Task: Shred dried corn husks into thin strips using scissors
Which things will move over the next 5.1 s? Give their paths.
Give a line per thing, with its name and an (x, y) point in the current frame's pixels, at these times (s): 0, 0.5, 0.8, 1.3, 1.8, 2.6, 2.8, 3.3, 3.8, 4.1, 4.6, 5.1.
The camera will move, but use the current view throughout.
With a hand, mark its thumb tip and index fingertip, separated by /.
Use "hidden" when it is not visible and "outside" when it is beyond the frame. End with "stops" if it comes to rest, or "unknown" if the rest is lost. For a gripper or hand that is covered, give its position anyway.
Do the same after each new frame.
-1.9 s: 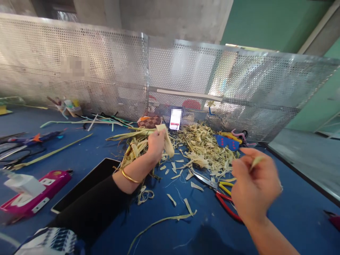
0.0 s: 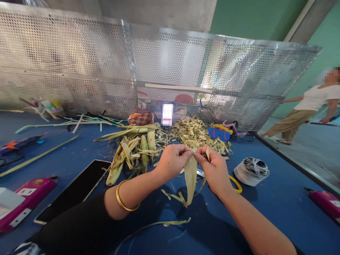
pale dried corn husk: (191, 176) (192, 174) (189, 170) (189, 169) (189, 170) (183, 171) (183, 172) (184, 173) (187, 165) (178, 157) (156, 138) (163, 144)
left hand: (192, 152)/(192, 161) (195, 149)/(194, 152) (196, 150)/(194, 157) (195, 151)/(194, 159) (195, 150)/(194, 157) (190, 148)/(188, 158) (190, 148)/(185, 160) (189, 147)/(184, 159) (190, 147)/(186, 160) (182, 142)/(177, 153) (161, 130)/(158, 139) (171, 130)/(168, 139)
right hand: (194, 153)/(197, 158) (194, 152)/(198, 156) (196, 152)/(197, 153) (196, 152)/(197, 154) (196, 152)/(196, 153) (192, 154)/(194, 157) (192, 157)/(193, 158) (192, 158)/(193, 160) (192, 155)/(194, 158) (191, 176)/(184, 176) (187, 239)/outside (221, 147)/(219, 152)

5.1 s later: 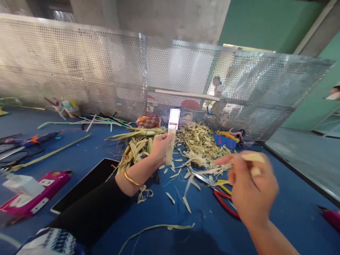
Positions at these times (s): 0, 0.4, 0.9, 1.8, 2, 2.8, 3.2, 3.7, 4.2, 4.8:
pale dried corn husk: (170, 147) (199, 178) (199, 179) (200, 182) (199, 183) (192, 178) (194, 172) (183, 163) (157, 144) (199, 175)
left hand: (179, 135)/(175, 143) (206, 162)/(203, 167) (201, 157)/(202, 163) (203, 159)/(203, 165) (203, 158)/(203, 165) (195, 151)/(194, 159) (201, 154)/(198, 162) (186, 144)/(186, 150) (157, 129)/(157, 132) (203, 160)/(205, 163)
right hand: (229, 154)/(226, 159) (206, 154)/(206, 158) (202, 159)/(204, 165) (204, 159)/(205, 164) (203, 159)/(204, 162) (200, 161)/(202, 156) (201, 158)/(202, 161) (194, 203)/(183, 195) outside (200, 161)/(203, 166)

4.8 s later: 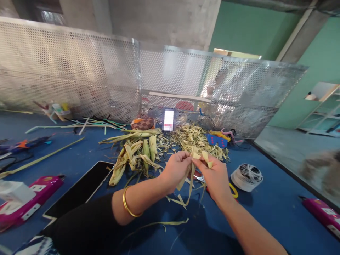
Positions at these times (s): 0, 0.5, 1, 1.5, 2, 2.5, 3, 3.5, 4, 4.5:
pale dried corn husk: (191, 172) (196, 173) (191, 152) (190, 153) (193, 157) (194, 157) (192, 154) (193, 156) (197, 156) (199, 157)
left hand: (195, 158)/(197, 161) (196, 159)/(198, 164) (189, 153)/(193, 159) (192, 152)/(189, 162) (193, 155)/(193, 164) (198, 157)/(199, 168) (194, 157)/(195, 166) (194, 159)/(192, 168) (199, 160)/(202, 173) (201, 162)/(198, 174)

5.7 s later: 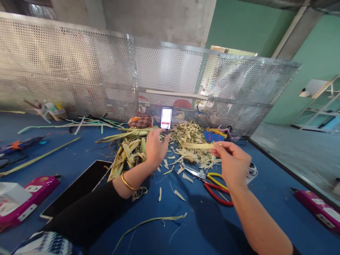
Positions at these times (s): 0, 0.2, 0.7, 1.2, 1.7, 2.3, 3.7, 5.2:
pale dried corn husk: (199, 146) (198, 146) (178, 157) (172, 166) (169, 169) (186, 154) (195, 157) (166, 184)
spool of white twine: (251, 172) (251, 172) (251, 172) (251, 172) (251, 172) (251, 172) (251, 172) (243, 172)
left hand: (172, 137)/(171, 141) (185, 142)/(190, 159) (177, 148)/(180, 148) (174, 146)/(175, 146) (175, 143)/(174, 150) (191, 165)/(184, 172) (190, 160)/(189, 167) (188, 161)/(188, 167)
right hand: (215, 143)/(215, 144) (212, 147)/(208, 148) (182, 175)/(176, 172) (171, 189)/(169, 186) (165, 194)/(166, 192) (191, 163)/(184, 154) (208, 155)/(209, 162) (218, 178)/(213, 180)

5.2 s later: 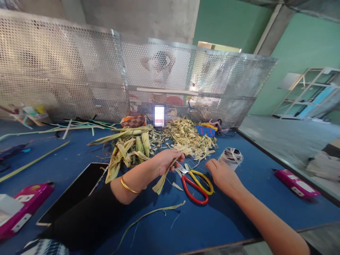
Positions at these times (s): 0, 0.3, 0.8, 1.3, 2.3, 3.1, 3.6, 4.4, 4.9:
pale dried corn husk: (164, 178) (167, 186) (164, 182) (164, 180) (163, 180) (160, 173) (161, 176) (160, 176) (163, 181)
red and yellow handled scissors: (193, 181) (193, 181) (191, 181) (219, 192) (218, 184) stops
left hand: (183, 155)/(183, 160) (189, 165)/(188, 168) (183, 161)/(182, 163) (181, 160)/(181, 161) (181, 158)/(182, 160) (182, 148)/(182, 153) (186, 153)/(186, 158) (183, 150)/(185, 156) (189, 155)/(192, 161)
right hand: (211, 167)/(207, 169) (186, 190)/(185, 192) (194, 184)/(191, 176) (222, 202)/(213, 183) (209, 183)/(208, 182) (181, 155)/(180, 156) (198, 144)/(199, 150) (204, 155)/(206, 162) (190, 150)/(190, 153)

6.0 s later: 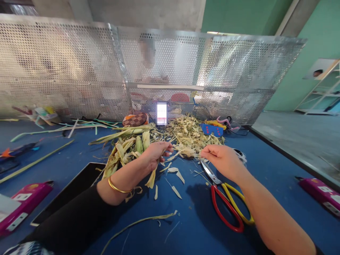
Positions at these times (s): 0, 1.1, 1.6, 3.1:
pale dried corn husk: (153, 176) (154, 188) (191, 153) (143, 157)
left hand: (170, 145)/(171, 147) (191, 164)/(190, 171) (190, 153)/(190, 164) (176, 160)/(177, 166)
right hand: (200, 153)/(206, 161) (205, 145)/(206, 152) (191, 154)/(193, 161) (186, 162)/(186, 169)

